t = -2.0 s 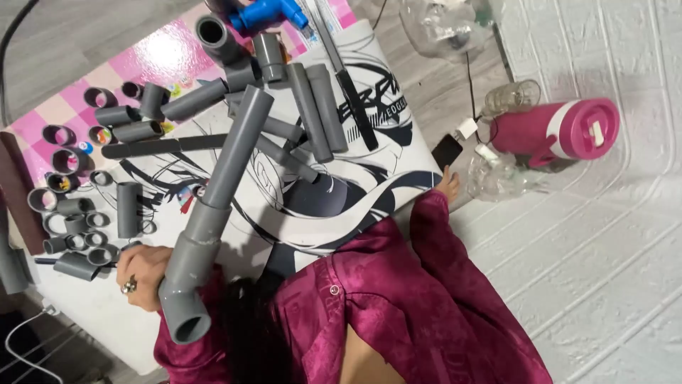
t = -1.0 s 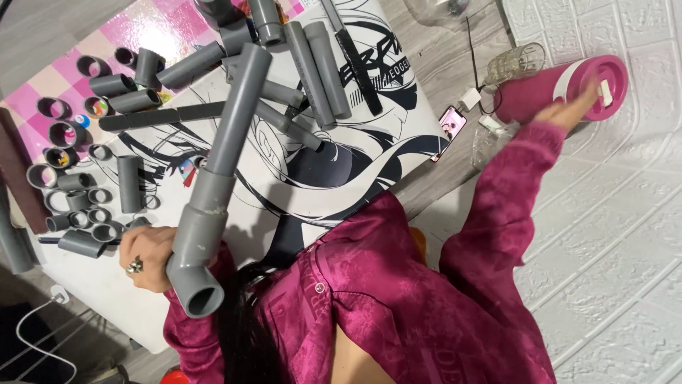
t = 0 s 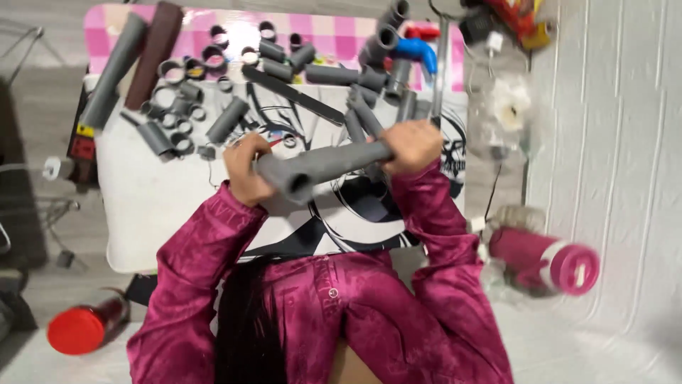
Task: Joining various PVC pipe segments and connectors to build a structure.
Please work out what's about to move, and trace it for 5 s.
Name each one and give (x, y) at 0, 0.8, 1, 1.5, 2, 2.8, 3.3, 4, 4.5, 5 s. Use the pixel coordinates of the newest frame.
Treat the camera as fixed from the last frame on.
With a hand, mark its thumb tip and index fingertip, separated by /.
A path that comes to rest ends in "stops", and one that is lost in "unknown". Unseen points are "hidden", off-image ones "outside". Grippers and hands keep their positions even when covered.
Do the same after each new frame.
gray T-shaped PVC pipe assembly: (330, 163) (371, 173) (376, 167) (428, 135) (406, 137) (404, 140) (405, 131) (397, 114) (391, 102) (402, 112)
small gray PVC ring: (290, 141) (290, 141) (290, 141) (290, 141) (290, 141) (290, 141) (290, 141) (306, 129) stops
left hand: (286, 163)/(271, 156) (116, 162)/(190, 175) (85, 182)/(168, 184) (85, 175)/(167, 178) (117, 138)/(194, 156) (106, 146)/(163, 63) (160, 126)/(242, 90) (307, 138)/(301, 124) stops
right hand: (373, 159)/(377, 135) (388, 125)/(401, 134) (402, 120)/(413, 125) (450, 69)/(467, 77) (431, 71)/(454, 81) (423, 79)/(448, 80) (420, 102)/(437, 82) (416, 84)/(428, 91) (425, 75)/(432, 83) (416, 84)/(431, 90)

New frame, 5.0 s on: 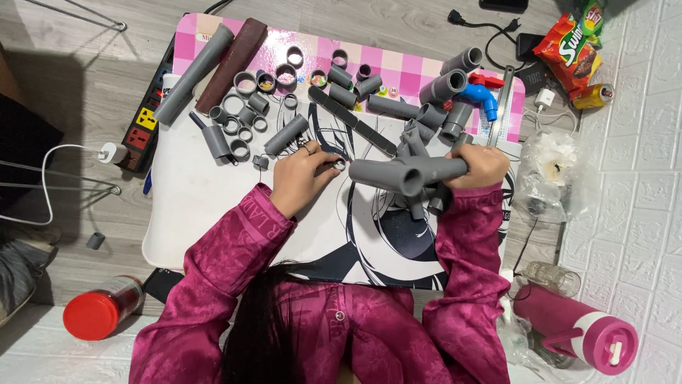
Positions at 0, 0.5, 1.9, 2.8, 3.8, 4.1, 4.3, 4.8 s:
gray T-shaped PVC pipe assembly: (424, 172) (413, 159) (421, 157) (407, 166) (414, 171) (403, 168) (399, 173) (394, 179)
left hand: (336, 172)/(334, 161) (334, 173)/(333, 160) (336, 171)/(335, 159) (335, 171)/(334, 159) (334, 171)/(333, 158) (335, 178)/(333, 146) (311, 166)/(307, 156) (175, 298)/(180, 259)
right hand: (441, 151)/(453, 159) (451, 146)/(457, 154) (461, 138)/(467, 149) (452, 141)/(454, 149) (443, 142)/(454, 149) (448, 142)/(454, 152) (446, 143)/(451, 153) (437, 145)/(445, 156)

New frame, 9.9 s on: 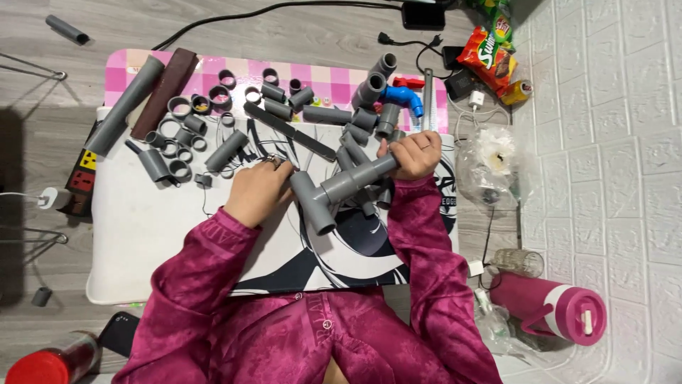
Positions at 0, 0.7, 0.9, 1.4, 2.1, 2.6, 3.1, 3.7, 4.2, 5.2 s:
gray T-shaped PVC pipe assembly: (347, 182) (358, 173) (359, 172) (358, 170) (360, 173) (359, 173) stops
left hand: (287, 189)/(286, 171) (288, 162)/(285, 147) (289, 164)/(290, 152) (292, 169)/(294, 154) (294, 172)/(299, 151) (295, 174)/(298, 150) (290, 160)/(300, 149) (293, 165)/(300, 151) (294, 166)/(300, 151) (290, 164)/(302, 144)
right hand: (384, 140)/(390, 147) (391, 132)/(393, 144) stops

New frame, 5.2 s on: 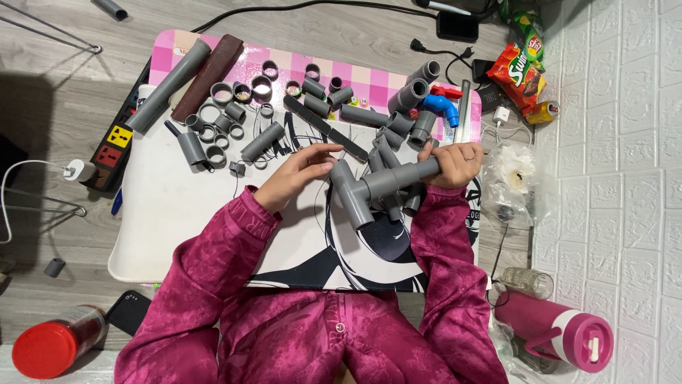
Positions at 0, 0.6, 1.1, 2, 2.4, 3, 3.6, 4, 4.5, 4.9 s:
gray T-shaped PVC pipe assembly: (389, 180) (388, 184) (388, 183) (385, 194) (395, 186) (396, 184) (391, 189) (398, 203) (402, 202) (410, 190)
small gray PVC ring: hidden hidden hidden hidden (318, 157) (325, 171) (330, 169) (332, 194) (335, 195) (338, 196)
left hand: (332, 165)/(342, 146) (324, 165)/(346, 150) (314, 157)/(348, 151) (317, 166)/(353, 157) (304, 145)/(334, 138) (306, 169)/(335, 146) (320, 169)/(345, 141) (322, 179)/(365, 169) (324, 188)/(376, 198) (297, 162)/(365, 165)
right hand: (432, 141)/(430, 152) (428, 142)/(428, 152) (429, 143)/(428, 154) (425, 143)/(425, 155) (430, 142)/(431, 154) (432, 143)/(434, 154) (432, 144)/(433, 155) (425, 147)/(426, 158) (414, 155)/(418, 161) (419, 155)/(425, 154)

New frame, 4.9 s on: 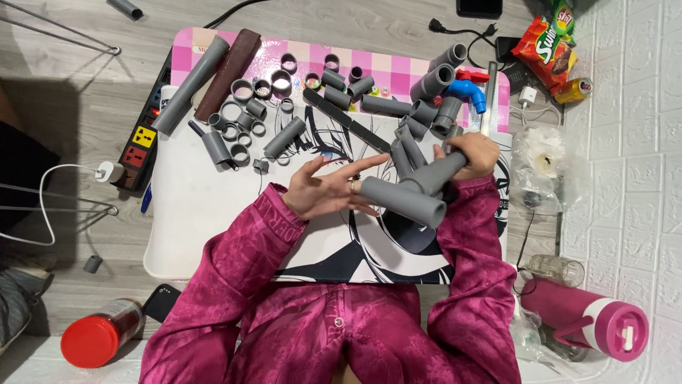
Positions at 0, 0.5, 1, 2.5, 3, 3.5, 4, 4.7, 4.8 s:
gray T-shaped PVC pipe assembly: (428, 179) (446, 186) (428, 182) (419, 181) (434, 177) (422, 173) (416, 166) (426, 166) (435, 173)
small gray PVC ring: (356, 187) (354, 173) (353, 162) (344, 161) (347, 162) (342, 171) stops
left hand: (314, 153)/(382, 154) (343, 151)/(356, 131) (350, 163)/(365, 143) (346, 167)/(356, 143) (344, 170)/(355, 139) (342, 181)/(348, 143) (339, 177)/(336, 165) stops
right hand: (437, 143)/(444, 141) (456, 150)/(460, 145) (447, 145)/(454, 143) (441, 143)/(453, 148) (447, 138)/(451, 147) (455, 135)/(458, 148) (447, 141)/(454, 148) stops

